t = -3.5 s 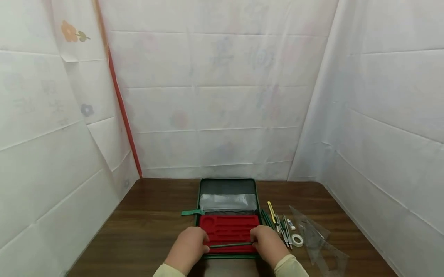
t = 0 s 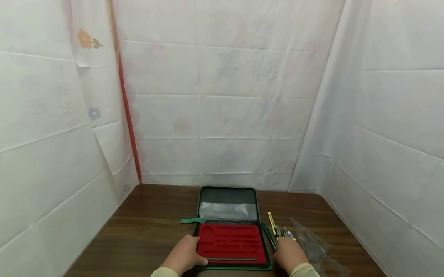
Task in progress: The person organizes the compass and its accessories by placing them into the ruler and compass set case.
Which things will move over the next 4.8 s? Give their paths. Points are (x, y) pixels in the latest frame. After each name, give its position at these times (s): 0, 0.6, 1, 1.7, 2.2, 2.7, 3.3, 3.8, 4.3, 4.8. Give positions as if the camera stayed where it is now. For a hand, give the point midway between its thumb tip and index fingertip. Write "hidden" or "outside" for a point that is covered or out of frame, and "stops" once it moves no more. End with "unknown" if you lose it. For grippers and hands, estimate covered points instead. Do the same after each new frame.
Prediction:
green pencil: hidden (247, 243) (236, 252) (229, 255) stops
green pencil: hidden hidden hidden hidden hidden hidden (271, 240) (272, 238) (248, 231) (230, 252)

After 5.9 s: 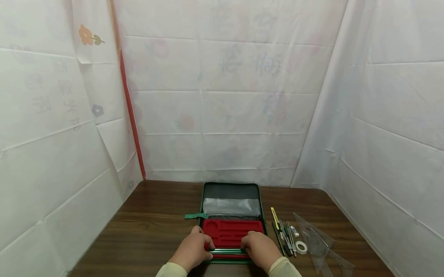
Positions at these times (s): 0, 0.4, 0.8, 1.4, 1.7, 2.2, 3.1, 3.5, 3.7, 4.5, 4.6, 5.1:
green pencil: (278, 239) (278, 239) (278, 239) (278, 239) (277, 237) (274, 234) (243, 244) (233, 246) (230, 247) stops
right hand: (238, 253) (237, 255) (237, 255) (241, 247) (263, 239) (273, 243) (247, 244) (239, 248) (235, 249) (230, 251) stops

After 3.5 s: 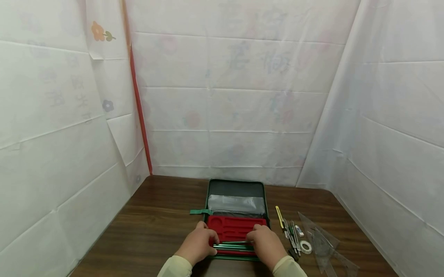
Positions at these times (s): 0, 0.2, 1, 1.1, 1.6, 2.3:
right hand: (243, 245) (239, 246) (234, 248) stops

